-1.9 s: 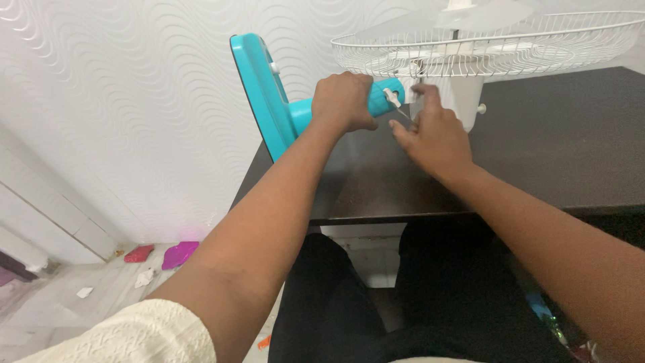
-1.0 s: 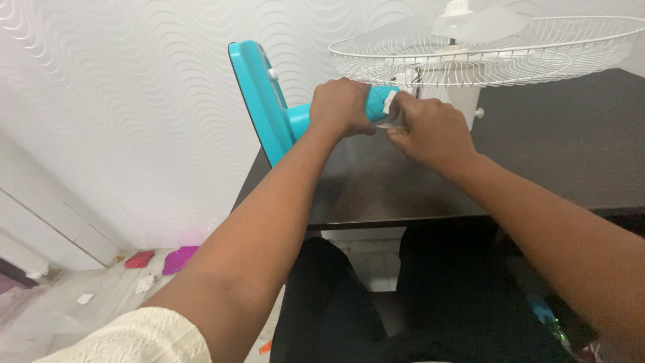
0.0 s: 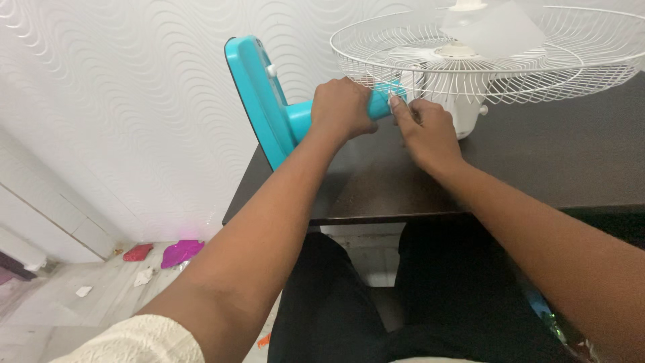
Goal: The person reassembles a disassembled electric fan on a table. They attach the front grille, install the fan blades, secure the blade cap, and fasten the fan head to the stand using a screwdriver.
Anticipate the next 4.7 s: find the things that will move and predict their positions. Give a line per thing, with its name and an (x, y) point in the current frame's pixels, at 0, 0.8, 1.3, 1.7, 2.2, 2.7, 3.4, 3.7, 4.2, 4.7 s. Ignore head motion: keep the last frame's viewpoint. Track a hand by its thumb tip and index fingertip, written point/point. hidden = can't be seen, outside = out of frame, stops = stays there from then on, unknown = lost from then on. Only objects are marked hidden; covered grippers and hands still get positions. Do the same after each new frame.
left hand: (369, 127)/(360, 105) (391, 123)/(370, 102) (379, 109)/(369, 96) (387, 130)/(387, 95) (380, 123)/(378, 99) (381, 119)/(381, 98) (382, 120)/(377, 102) (382, 112)/(373, 99) (381, 130)/(381, 100) (392, 132)/(378, 123)
right hand: (397, 102)/(401, 127) (397, 111)/(398, 122) (389, 111)/(398, 115) (396, 111)/(400, 101) (396, 110)/(400, 115) (402, 105)/(412, 107) (396, 107)/(403, 102) (395, 108)/(397, 119) (403, 101)/(411, 114) (406, 100)/(410, 113)

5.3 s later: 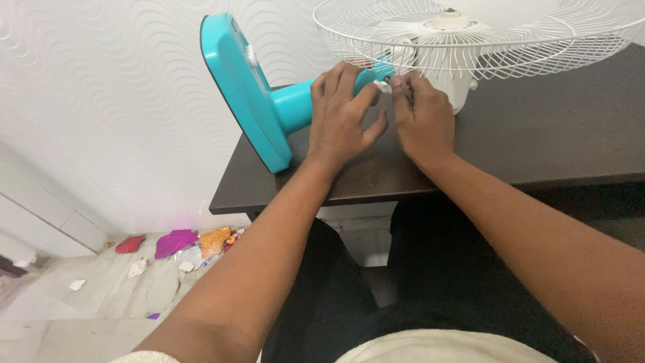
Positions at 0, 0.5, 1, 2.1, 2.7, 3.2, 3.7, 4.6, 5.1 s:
small green-handled screwdriver: hidden (475, 150) hidden outside outside outside outside outside outside
left hand: (382, 113)/(373, 99) (381, 114)/(369, 108) (357, 104)/(388, 109) (381, 82)/(384, 101) (380, 86)/(377, 98) (378, 77)/(382, 98) (407, 95)/(384, 79) (371, 81)/(375, 90) (376, 82)/(379, 94)
right hand: (394, 84)/(394, 92) (461, 159)/(480, 150) outside outside/(629, 34) outside/(635, 28) outside/(625, 32) outside/(625, 41) outside/(627, 40) outside/(633, 48)

